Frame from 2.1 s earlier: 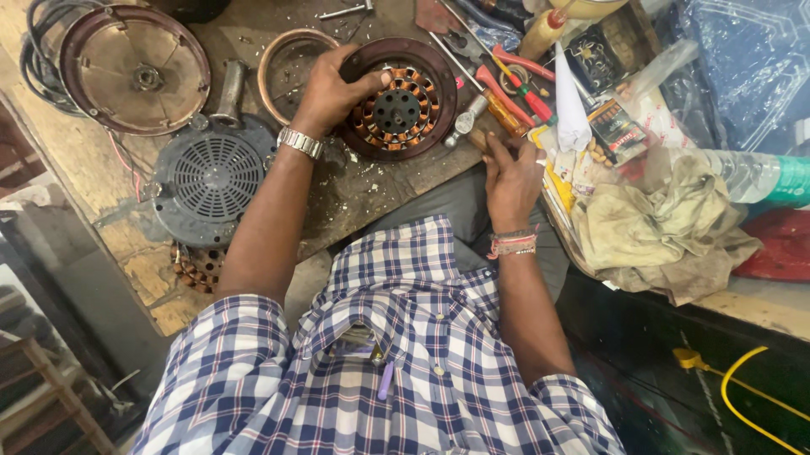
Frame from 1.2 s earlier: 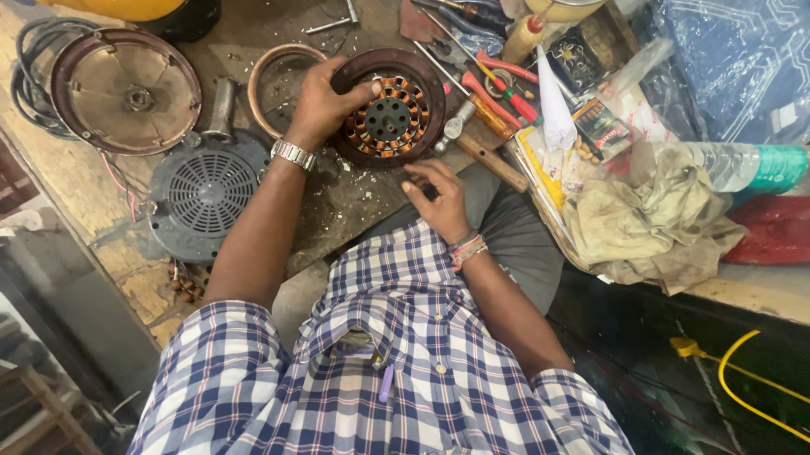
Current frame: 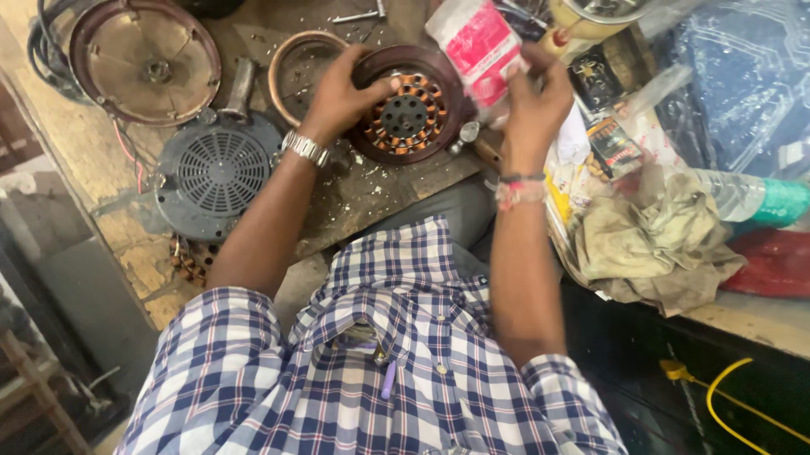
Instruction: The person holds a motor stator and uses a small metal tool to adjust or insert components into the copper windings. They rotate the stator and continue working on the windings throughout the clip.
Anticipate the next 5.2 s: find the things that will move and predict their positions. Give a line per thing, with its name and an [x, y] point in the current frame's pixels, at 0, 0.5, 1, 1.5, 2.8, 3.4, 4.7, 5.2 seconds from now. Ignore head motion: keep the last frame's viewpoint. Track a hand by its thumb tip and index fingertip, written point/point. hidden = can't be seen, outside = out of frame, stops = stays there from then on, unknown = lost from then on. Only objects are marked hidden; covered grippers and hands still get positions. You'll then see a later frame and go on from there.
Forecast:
copper-wound stator in maroon housing: [402, 106] [386, 134] stops
clear plastic packet with pink label: [478, 48] [506, 79] [499, 93] [492, 83] [479, 59] [492, 57] [471, 53] [490, 61]
left hand: [397, 84]/[375, 50] [420, 97]/[398, 53] [481, 113]/[485, 82] [480, 69]/[472, 70] [491, 88]/[489, 49] [489, 81]/[489, 55] [489, 84]/[482, 69] [499, 87]/[493, 74]
right hand: [515, 69]/[530, 50] [524, 109]/[542, 86] [484, 115]/[484, 99] [478, 115]/[474, 107] [510, 112]/[511, 102] [530, 99]/[538, 87] [509, 113]/[501, 112] [530, 113]/[523, 116]

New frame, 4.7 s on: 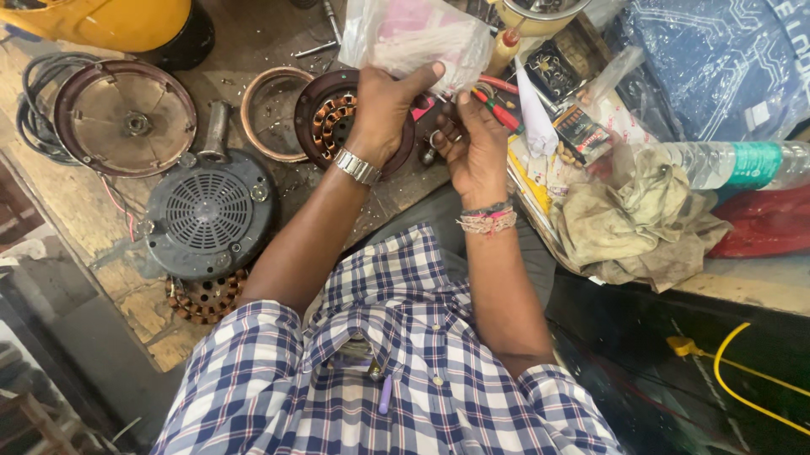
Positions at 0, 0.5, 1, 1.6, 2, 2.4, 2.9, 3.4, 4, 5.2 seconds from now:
clear plastic packet with pink label: [415, 40] [435, 45] [466, 54] [485, 52] [490, 48] [497, 11] [447, 46] stops
thin white cable tie: hidden hidden hidden hidden [539, 88] [554, 112] [447, 162] [396, 153] [407, 153] [401, 153]
left hand: [440, 69]/[433, 58] [451, 72]/[444, 61] [470, 71]/[470, 73] [481, 62]/[484, 66] [484, 60]/[484, 61] [491, 21]/[484, 35] [448, 191]/[444, 192] [410, 158]/[414, 169] [421, 158]/[431, 158] [420, 156]/[423, 162]
right hand: [466, 96]/[460, 97] [485, 93]/[480, 97] [509, 91]/[504, 93] [531, 95]/[525, 94] [542, 91]/[553, 88] [569, 108]/[586, 98] [451, 158]/[472, 126] [423, 182]/[425, 172] [435, 176]/[433, 169] [435, 175]/[440, 159]

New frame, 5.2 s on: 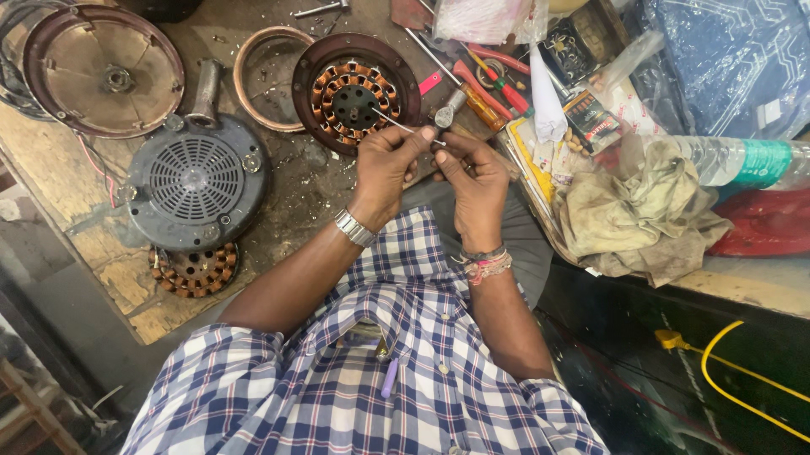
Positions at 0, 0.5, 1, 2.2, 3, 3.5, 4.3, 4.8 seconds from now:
copper-wound stator in maroon housing: [356, 95] [356, 95] [356, 95] [352, 93] [369, 88] [364, 83] stops
thin white cable tie: [406, 128] [430, 128] [407, 129] [405, 135] [409, 119] [403, 112] [384, 99] [379, 101]
left hand: [426, 132]/[429, 139] [379, 109]/[374, 106] [401, 123]/[401, 118] [301, 67]/[286, 25] [377, 63]/[342, 29] [370, 56]/[339, 22] [364, 50]/[336, 9] [364, 50]/[334, 15]
right hand: [441, 154]/[446, 137] [463, 145]/[464, 137] [433, 151]/[435, 143] [436, 148]/[438, 139] [429, 130]/[431, 121] [423, 122]/[424, 113] [398, 104]/[396, 93] [391, 104]/[388, 92]

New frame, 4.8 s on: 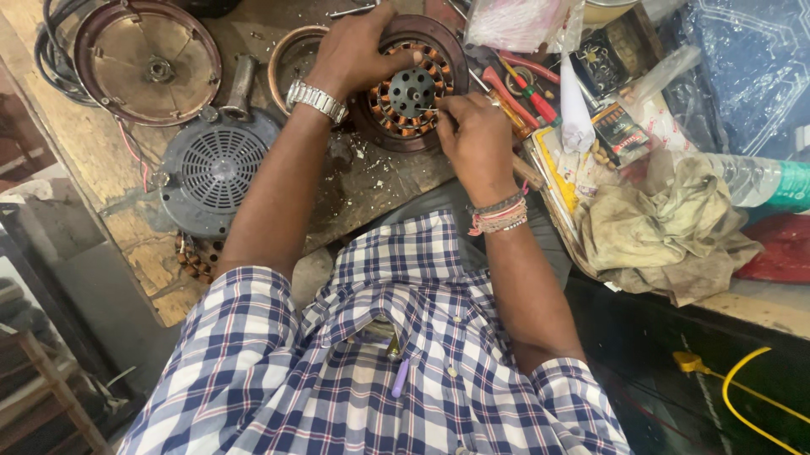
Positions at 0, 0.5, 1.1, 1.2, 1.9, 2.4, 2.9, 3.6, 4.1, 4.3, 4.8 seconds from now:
thin white cable tie: [429, 110] [423, 111] [411, 115] [409, 114] [421, 110] [425, 92] [425, 111] [421, 110] [412, 99] [409, 96] hidden
left hand: [415, 59]/[389, 23] [415, 59]/[385, 28] [400, 64]/[376, 25] [397, 63]/[370, 30] [407, 60]/[381, 10] [428, 53]/[430, 5] [435, 61]/[447, 15] [435, 61]/[451, 12] [436, 59]/[445, 10] [435, 60]/[444, 8] [435, 66]/[419, 26]
right hand: [441, 114]/[440, 102] [435, 117]/[435, 108] [423, 120]/[423, 115] [419, 121]/[418, 114] [435, 115]/[436, 105] [442, 96]/[439, 85] [450, 136]/[439, 122] [447, 138]/[439, 126] [434, 119]/[424, 105] [431, 113]/[419, 96] [423, 136]/[415, 116]

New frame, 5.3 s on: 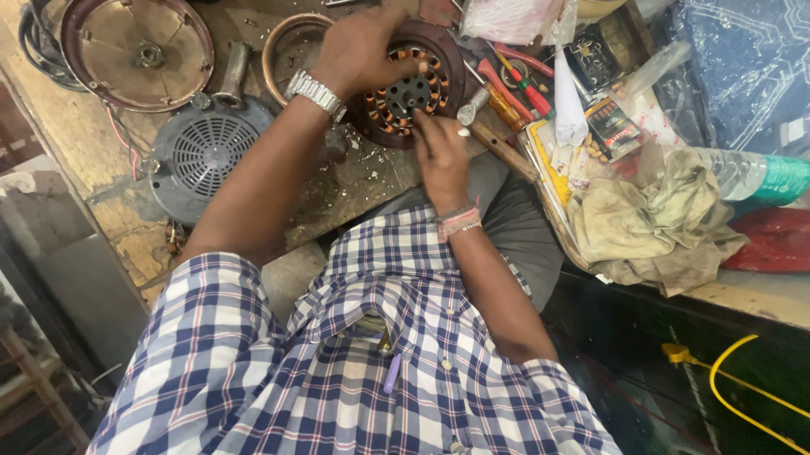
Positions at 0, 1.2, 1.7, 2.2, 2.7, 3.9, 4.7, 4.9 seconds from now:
copper-wound stator in maroon housing: [406, 87] [402, 73] [394, 75] stops
left hand: [421, 67]/[406, 21] [388, 105]/[388, 82] [396, 92]/[386, 84] [380, 108]/[372, 101] [369, 91]/[357, 86] [379, 96]/[370, 93] [382, 93]/[373, 87] [377, 94]/[369, 86]
right hand: [419, 137]/[418, 116] [427, 120]/[421, 102] [423, 120]/[415, 102] stops

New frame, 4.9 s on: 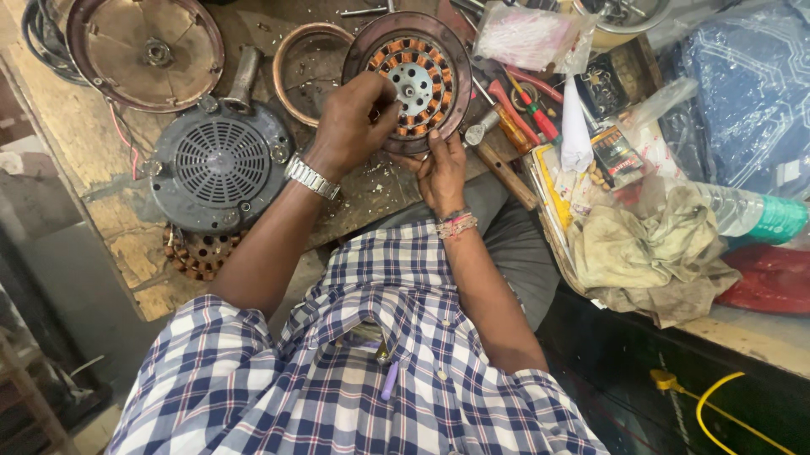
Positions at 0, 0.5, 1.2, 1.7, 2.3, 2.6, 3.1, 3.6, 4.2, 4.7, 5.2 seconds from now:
left hand: [395, 107]/[388, 99] [391, 109]/[400, 97] [393, 123]/[378, 116] [395, 105]/[386, 100] [387, 109]/[387, 109] [389, 107]/[384, 107] [386, 111]/[387, 109] [394, 115]/[396, 99] [396, 118]/[389, 112] [402, 117]/[403, 108] [395, 112]/[389, 104]

